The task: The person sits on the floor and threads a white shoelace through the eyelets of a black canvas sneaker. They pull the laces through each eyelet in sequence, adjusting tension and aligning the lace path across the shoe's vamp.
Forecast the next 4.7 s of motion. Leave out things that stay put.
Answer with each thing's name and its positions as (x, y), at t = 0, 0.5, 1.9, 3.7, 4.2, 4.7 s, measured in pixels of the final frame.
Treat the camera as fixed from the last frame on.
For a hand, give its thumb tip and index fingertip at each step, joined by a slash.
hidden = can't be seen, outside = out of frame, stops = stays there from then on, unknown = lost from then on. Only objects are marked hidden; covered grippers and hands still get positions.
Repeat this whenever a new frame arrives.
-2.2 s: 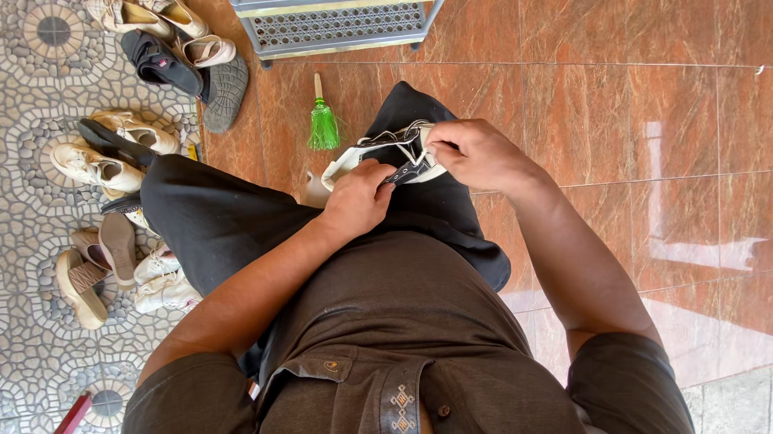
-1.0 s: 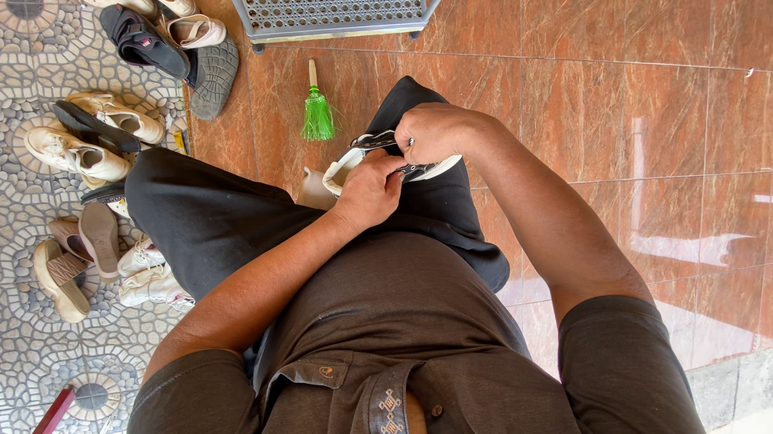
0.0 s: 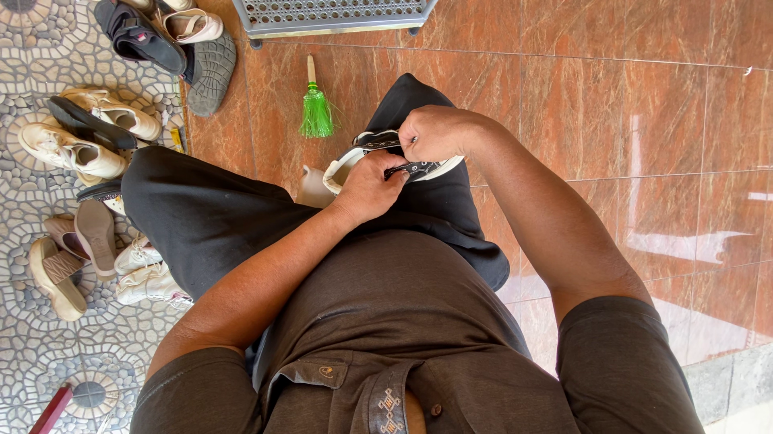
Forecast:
black canvas sneaker: (390, 148) (391, 148) (390, 147) (404, 169) (412, 171) (454, 187)
white shoelace: (380, 141) (380, 141) (403, 143) (511, 196) (506, 203) (573, 203)
left hand: (406, 175)/(410, 165) (408, 173)/(414, 165) (406, 170)/(412, 161) (385, 143)/(378, 140) (372, 162)/(366, 161) (464, 165)/(456, 174)
right hand: (418, 155)/(416, 163) (415, 159)/(417, 162) (418, 134)/(415, 133) outside outside/(759, 285) outside

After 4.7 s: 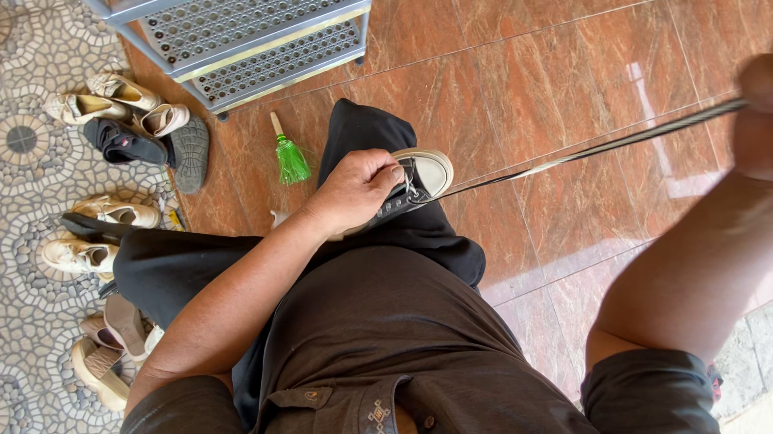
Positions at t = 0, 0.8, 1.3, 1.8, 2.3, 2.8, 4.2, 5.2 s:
black canvas sneaker: (399, 193) (374, 188) (385, 187) (384, 187) (382, 185) (380, 198) (387, 189) (382, 188)
white shoelace: (507, 177) (375, 159) (391, 165) (388, 165) (385, 162) (392, 174) (383, 164) (372, 149)
left hand: (400, 170)/(398, 180) (320, 140)/(319, 129) (373, 168)/(377, 167) (371, 165)/(373, 167) (374, 165)/(376, 169) (380, 173)/(384, 174) (345, 207)/(345, 203) (376, 199)/(364, 202)
right hand: outside (416, 174)/(413, 172) (410, 175)/(409, 175) (404, 176)/(408, 175) (398, 170)/(402, 174) (406, 156)/(411, 160) (422, 158)/(424, 151) (384, 141)/(379, 140)

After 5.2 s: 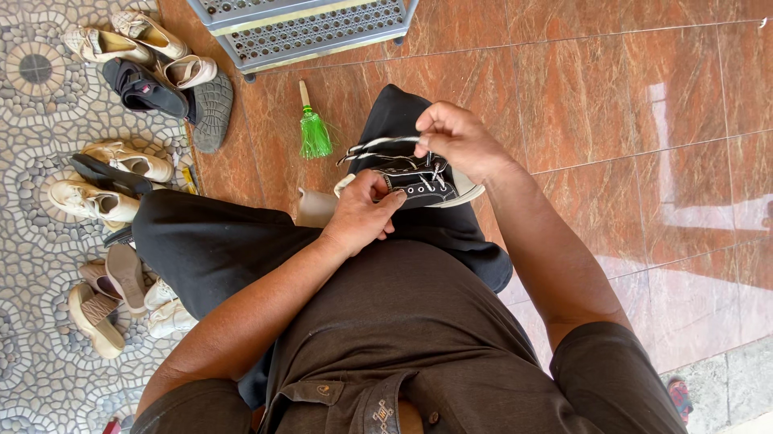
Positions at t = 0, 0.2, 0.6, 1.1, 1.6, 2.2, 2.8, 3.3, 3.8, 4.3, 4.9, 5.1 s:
black canvas sneaker: (412, 183) (413, 184) (410, 182) (411, 184) (408, 185) (408, 186) (406, 187) (398, 182) (397, 177) (406, 177) (411, 180) (412, 181)
white shoelace: (408, 142) (448, 148) (500, 137) (476, 142) (426, 175) (418, 186) (418, 192) (416, 157) (417, 160) (508, 208) (447, 203) (421, 182)
left hand: (404, 195)/(391, 195) (397, 196)/(387, 165) (395, 198)/(395, 192) (409, 204)/(406, 191) (400, 195)/(407, 185) (397, 193)/(406, 188) (397, 192)/(403, 185) (395, 187)/(395, 182) (399, 187)/(401, 186) (399, 194)/(401, 196) (394, 169)/(395, 171) (399, 171)/(395, 166)
right hand: (422, 136)/(418, 134) (477, 94)/(472, 81) (712, 29)/(713, 33) (587, 92)/(578, 97) (448, 187)/(442, 185) (425, 174)/(430, 182) (417, 180)/(411, 189) (412, 204)/(410, 181) (441, 176)/(442, 179) (743, 233)/(730, 222) (513, 221)/(517, 223) (427, 214)/(438, 200)

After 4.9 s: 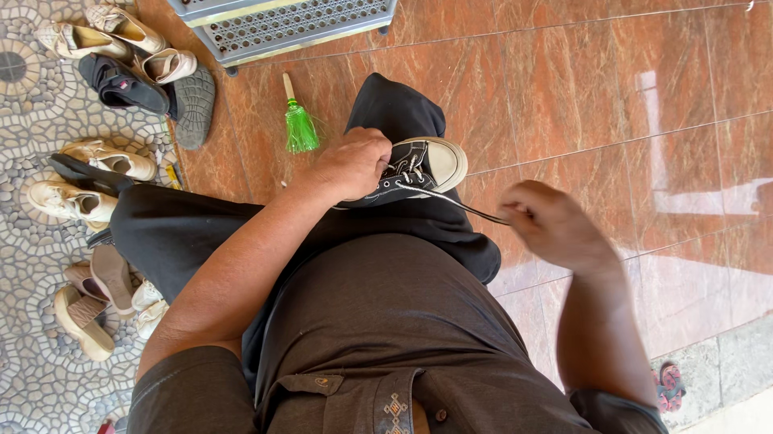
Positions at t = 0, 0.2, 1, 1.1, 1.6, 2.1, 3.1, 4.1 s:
black canvas sneaker: (399, 172) (398, 173) (392, 180) (394, 177) (413, 157) stops
white shoelace: (435, 194) (408, 174) (401, 176) (408, 174) (436, 141) (423, 141) (406, 137) (422, 144)
left hand: (381, 161)/(383, 163) (386, 163)/(381, 159) (378, 165)/(367, 167) (385, 162)/(375, 167) (398, 131)/(393, 134) (365, 99)/(371, 99) (395, 144)/(397, 144) (390, 138)/(398, 141)
right hand: (501, 210)/(504, 213) (415, 205)/(425, 191) (425, 212)/(432, 215) (439, 198)/(445, 206) (449, 178)/(460, 180) (465, 155)/(443, 144) (420, 142)/(424, 138) (448, 106)/(446, 107)

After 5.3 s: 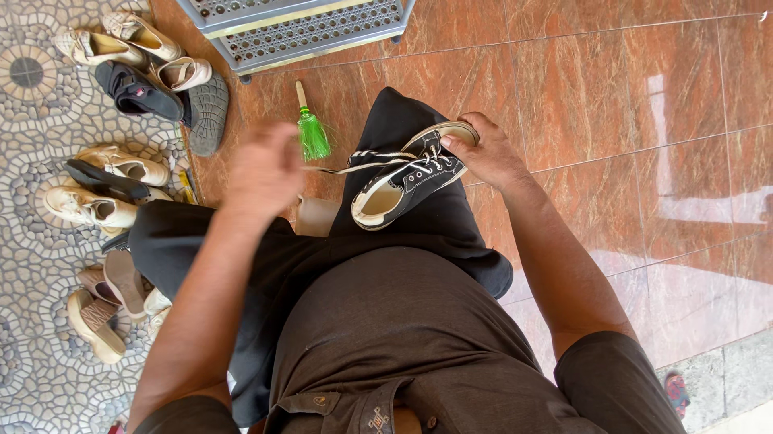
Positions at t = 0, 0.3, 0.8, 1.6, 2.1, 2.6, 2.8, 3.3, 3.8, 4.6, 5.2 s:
black canvas sneaker: (413, 176) (418, 172) (413, 187) (423, 160) (422, 167) (420, 171) (418, 170) (407, 176) stops
white shoelace: (393, 160) (410, 159) (384, 156) (441, 133) (504, 127) (518, 136) (472, 146) (412, 162) (397, 157) stops
left hand: (290, 151)/(295, 138) (394, 189)/(397, 175) (388, 194)/(397, 184) (399, 178)/(407, 179) (407, 184)/(413, 181) (405, 189)/(410, 175) stops
right hand: (440, 137)/(453, 127) (446, 134)/(461, 102) (406, 164)/(411, 156) (480, 71)/(475, 61) (723, 31)/(717, 25) (766, 54)/(744, 60) (565, 105)/(556, 114) (427, 171)/(428, 173) (412, 169)/(418, 170) stops

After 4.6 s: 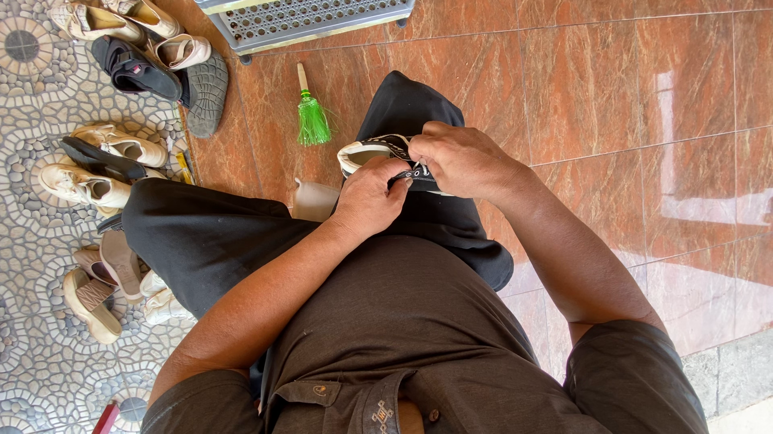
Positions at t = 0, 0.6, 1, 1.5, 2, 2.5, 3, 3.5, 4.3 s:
white shoelace: (396, 142) (399, 144) (400, 144) (424, 174) (425, 175) (431, 175) (426, 176) stops

